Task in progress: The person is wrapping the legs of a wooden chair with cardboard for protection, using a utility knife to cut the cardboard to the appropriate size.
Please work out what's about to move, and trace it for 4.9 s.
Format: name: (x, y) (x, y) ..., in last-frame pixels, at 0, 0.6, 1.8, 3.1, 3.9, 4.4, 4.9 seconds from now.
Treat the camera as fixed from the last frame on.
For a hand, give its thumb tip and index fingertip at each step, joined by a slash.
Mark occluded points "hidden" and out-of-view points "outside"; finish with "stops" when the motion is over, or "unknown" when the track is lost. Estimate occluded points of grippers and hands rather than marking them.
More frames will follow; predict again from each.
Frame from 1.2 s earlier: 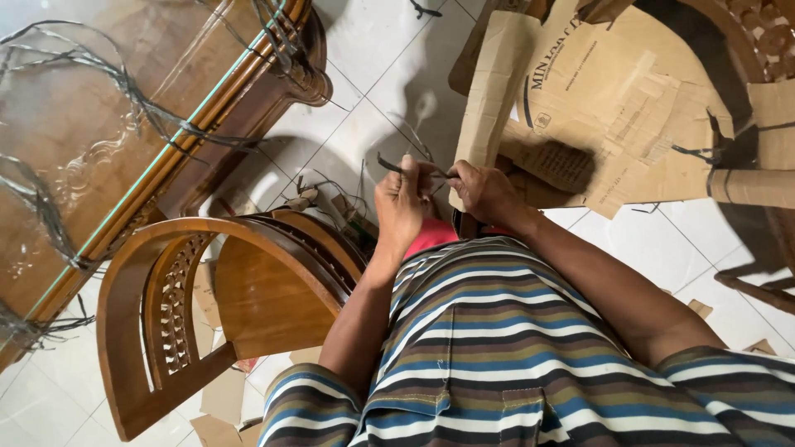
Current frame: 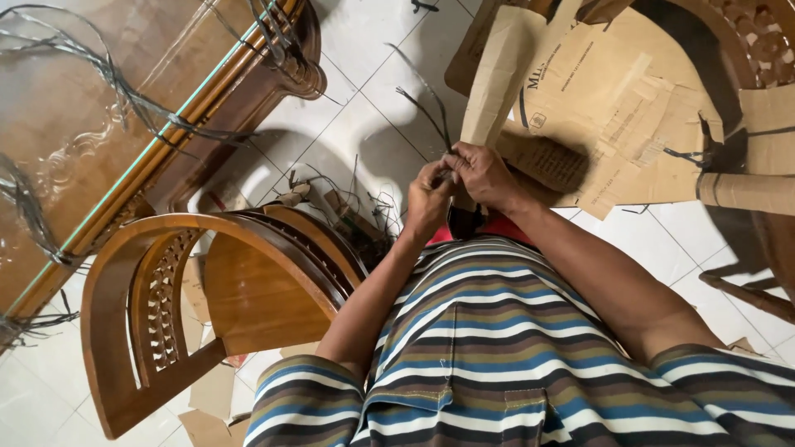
black plastic twine: (447, 151) (451, 162) (449, 171) (452, 187) (439, 186) (470, 187) (468, 191)
left hand: (458, 178)/(454, 162) (447, 160)/(454, 165) (447, 163)/(450, 178) (461, 191)/(457, 193) (399, 175)/(410, 189) (464, 183)/(454, 183) (465, 189)/(451, 200)
right hand: (445, 155)/(449, 171) (454, 136)/(449, 142) (464, 181)/(457, 169) (458, 181)/(457, 185) (455, 181)/(455, 184) (491, 187)/(493, 193) (492, 160)/(493, 178)

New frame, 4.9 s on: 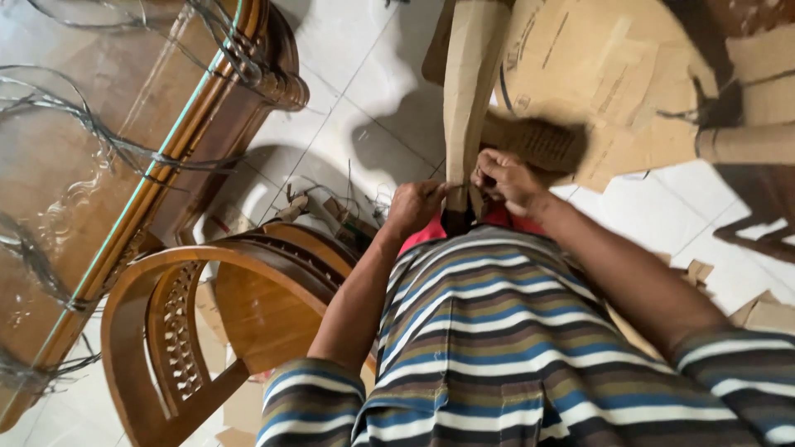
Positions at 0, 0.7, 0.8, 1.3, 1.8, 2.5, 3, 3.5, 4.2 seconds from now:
black plastic twine: (457, 186) (454, 182) (451, 183) (434, 183) (448, 187) (469, 156) (450, 179) (439, 154) (448, 176)
left hand: (454, 185)/(442, 196) (453, 189)/(450, 190) (451, 190)/(448, 192) (406, 177)/(399, 172) (439, 180)/(447, 190) (468, 174)/(467, 169) (464, 184)/(467, 182) (453, 176)/(455, 187) (438, 172)/(432, 168)
right hand: (477, 152)/(480, 170) (460, 187)/(469, 179) (460, 186)/(476, 181) (455, 183)/(481, 191) (455, 183)/(483, 192) (494, 181)/(496, 178) (442, 156)/(450, 147) (462, 184)/(445, 159) (459, 181)/(459, 182)

